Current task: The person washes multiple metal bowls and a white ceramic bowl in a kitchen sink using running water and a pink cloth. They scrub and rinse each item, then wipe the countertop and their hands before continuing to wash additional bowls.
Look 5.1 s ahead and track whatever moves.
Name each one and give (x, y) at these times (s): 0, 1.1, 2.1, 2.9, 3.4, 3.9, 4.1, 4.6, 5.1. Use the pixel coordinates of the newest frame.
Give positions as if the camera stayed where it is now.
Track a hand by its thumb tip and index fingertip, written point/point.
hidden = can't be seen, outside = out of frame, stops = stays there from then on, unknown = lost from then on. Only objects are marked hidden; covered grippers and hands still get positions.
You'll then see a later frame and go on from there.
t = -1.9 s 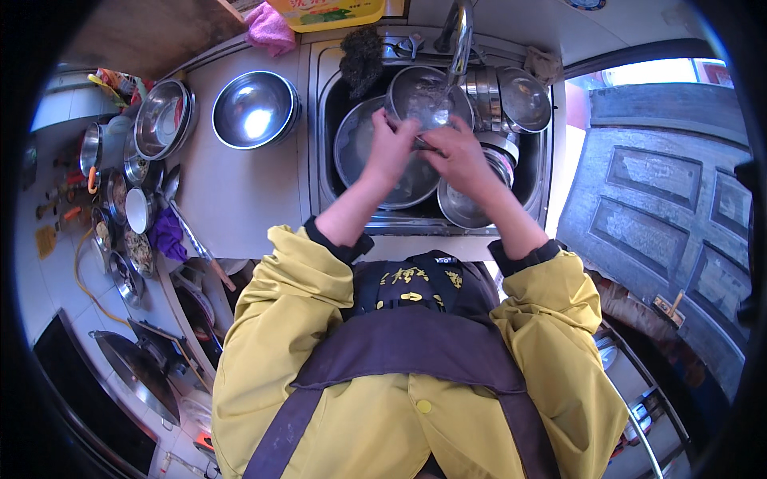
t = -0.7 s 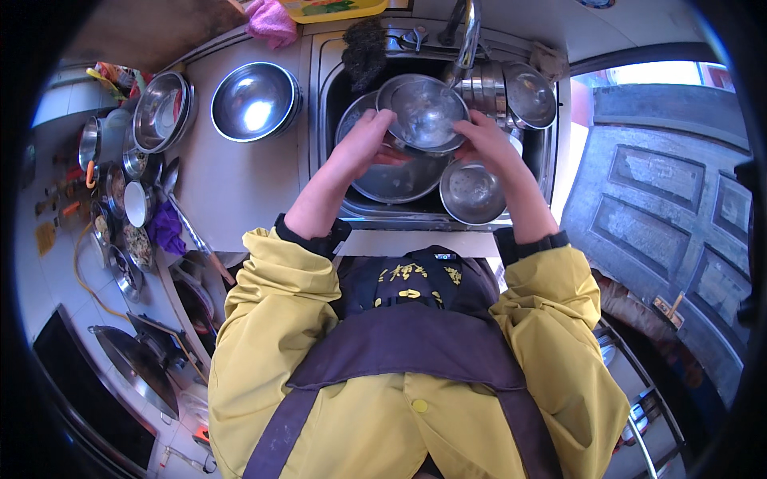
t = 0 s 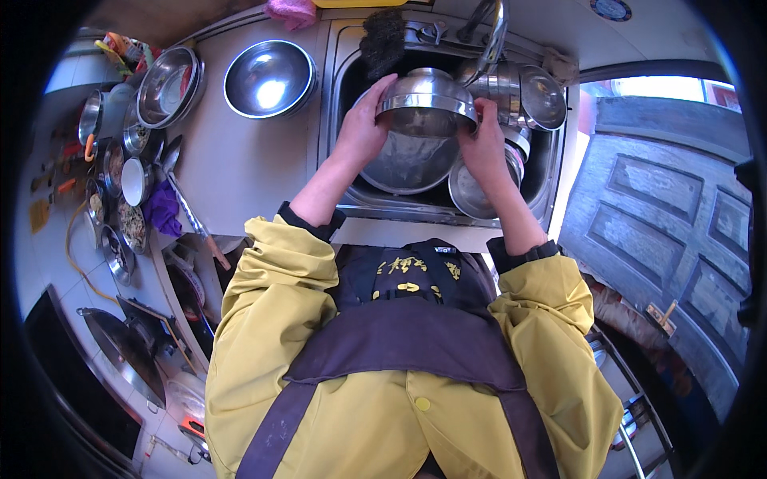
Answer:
stainless steel bowl: (427, 103) (285, 68) (271, 71) stops
stainless steel bowl: (542, 98) (542, 98) (542, 98) (543, 98) (471, 123) (456, 96) (474, 97) (456, 90) (464, 93)
left hand: (389, 111)/(392, 77) (231, 82)/(222, 90) (225, 97)/(221, 98) (424, 127)/(422, 125) (416, 116)/(416, 119) (409, 88)/(420, 95) (430, 88)/(438, 91) (412, 79)/(416, 78) (419, 84)/(427, 81)
right hand: (467, 128)/(476, 102) (336, 68)/(334, 77) (357, 79)/(362, 66) (534, 130)/(532, 126) (504, 144)/(497, 140) (500, 98)/(486, 89) (516, 105)/(501, 96) (499, 88)/(487, 82) (509, 94)/(499, 87)

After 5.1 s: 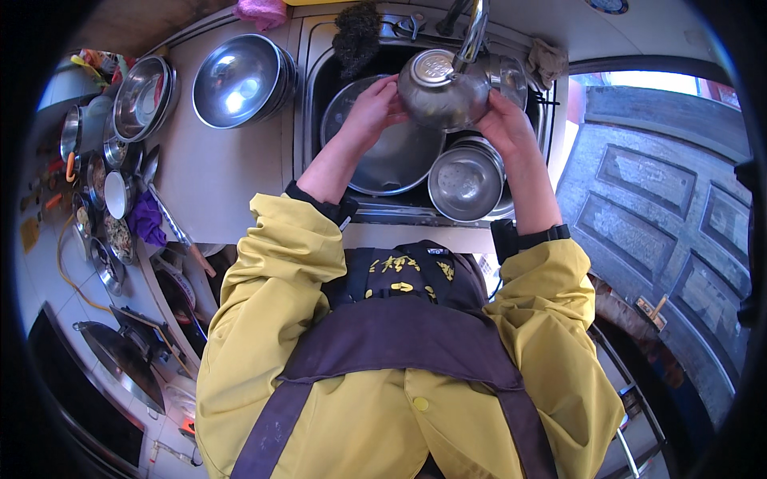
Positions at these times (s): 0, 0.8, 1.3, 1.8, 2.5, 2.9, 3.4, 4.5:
stainless steel bowl: (443, 90) (473, 98) (418, 89) (425, 93) (429, 93) (429, 104) (445, 83) (430, 91)
left hand: (395, 82)/(404, 78) (422, 81)/(429, 83) (371, 78)/(391, 84) (455, 83)/(455, 59) (401, 52)/(420, 63) (436, 65)/(434, 50) (409, 77)/(403, 52) (401, 91)/(387, 77)
right hand: (492, 89)/(482, 82) (520, 109)/(506, 100) (468, 86)/(454, 78) (460, 80)/(450, 75) (468, 104)/(457, 98) (451, 98)/(442, 93) (495, 99)/(485, 90) (412, 143)/(404, 127)

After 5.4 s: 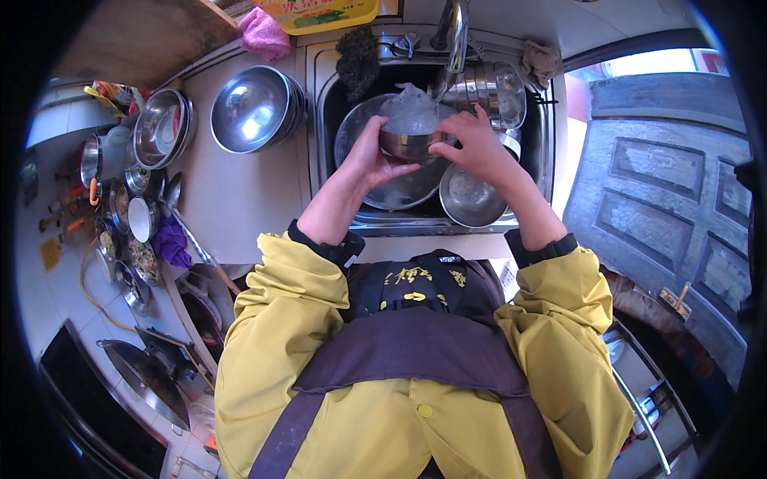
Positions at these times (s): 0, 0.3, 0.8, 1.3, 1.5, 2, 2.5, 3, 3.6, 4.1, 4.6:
stainless steel bowl: (415, 129) (419, 157) (414, 110) (415, 99) (410, 107) (414, 106) (429, 152) (417, 117) (416, 113) (413, 106) (439, 115)
left hand: (384, 119)/(403, 129) (397, 137)/(423, 155) (388, 111)/(391, 111) (396, 110)/(373, 98) (403, 108)/(388, 107) (403, 114)/(377, 98) (399, 135)/(430, 151) (394, 116)/(393, 111) (391, 113)/(389, 109) (387, 117)/(383, 113) (412, 127)/(420, 119)
right hand: (434, 151)/(438, 137) (428, 150)/(439, 145) (448, 134)/(433, 128) (419, 153)/(408, 142) (428, 146)/(414, 130) (415, 156)/(402, 144) (477, 145)/(464, 143) (448, 140)/(431, 129) (434, 151)/(416, 135) (418, 158)/(412, 145) (471, 116)/(476, 97)

